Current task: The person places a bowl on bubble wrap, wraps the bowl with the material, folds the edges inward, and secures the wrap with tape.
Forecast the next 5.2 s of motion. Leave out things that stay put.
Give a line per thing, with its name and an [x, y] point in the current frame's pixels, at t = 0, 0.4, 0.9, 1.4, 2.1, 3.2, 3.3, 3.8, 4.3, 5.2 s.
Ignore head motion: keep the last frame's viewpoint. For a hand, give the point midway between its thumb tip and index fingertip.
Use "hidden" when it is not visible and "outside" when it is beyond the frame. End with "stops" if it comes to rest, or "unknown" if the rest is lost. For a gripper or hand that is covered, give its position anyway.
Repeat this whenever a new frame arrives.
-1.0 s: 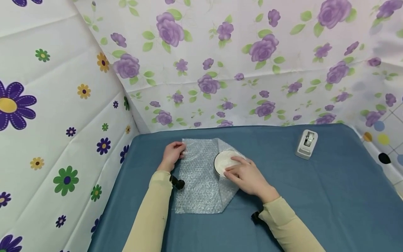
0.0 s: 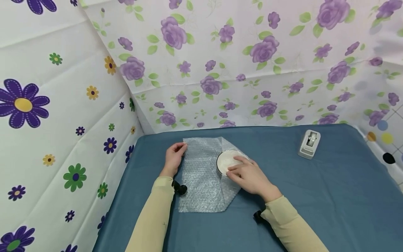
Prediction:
clear bubble wrap sheet: [207, 175] [209, 175] [216, 176] [217, 177] [218, 178] [221, 179] stops
left hand: [185, 143] [194, 140] [208, 151] [214, 153] [223, 159] [227, 162] [228, 162] [227, 163] [227, 164] [224, 163]
right hand: [224, 172] [223, 173] [224, 173] [224, 174] [225, 176] [226, 176] [226, 176] [227, 175] [227, 175] [233, 167]

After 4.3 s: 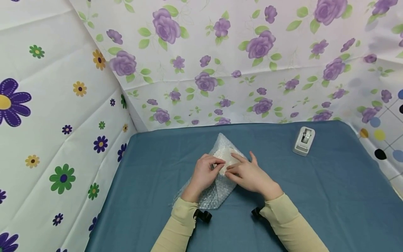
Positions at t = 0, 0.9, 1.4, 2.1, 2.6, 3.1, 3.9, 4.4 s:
clear bubble wrap sheet: [217, 177] [218, 176] [218, 177] [218, 177] [215, 175] [209, 175] stops
left hand: [222, 162] [219, 162] [219, 163] [220, 163] [210, 160] [184, 181] [177, 187] [176, 189]
right hand: [223, 173] [229, 165] [225, 167] [223, 172] stops

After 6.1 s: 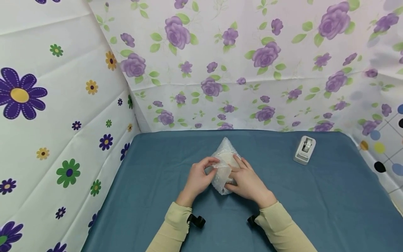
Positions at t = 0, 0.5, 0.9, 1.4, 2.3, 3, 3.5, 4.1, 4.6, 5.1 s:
left hand: [216, 164] [216, 165] [218, 170] [220, 176] [225, 179] stops
right hand: [224, 184] [226, 184] [228, 181] [233, 171] [311, 149] [306, 151] [300, 153] [308, 151] [303, 156] [305, 156]

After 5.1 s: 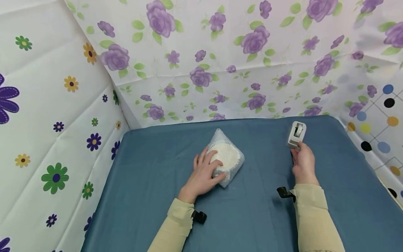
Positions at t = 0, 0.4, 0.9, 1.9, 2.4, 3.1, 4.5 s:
strip of clear tape: hidden hidden [296, 144] [295, 146] [296, 149] [269, 148] [223, 158]
right hand: [296, 142] [294, 141] [291, 148] [291, 150] [291, 152] [268, 151] [224, 159]

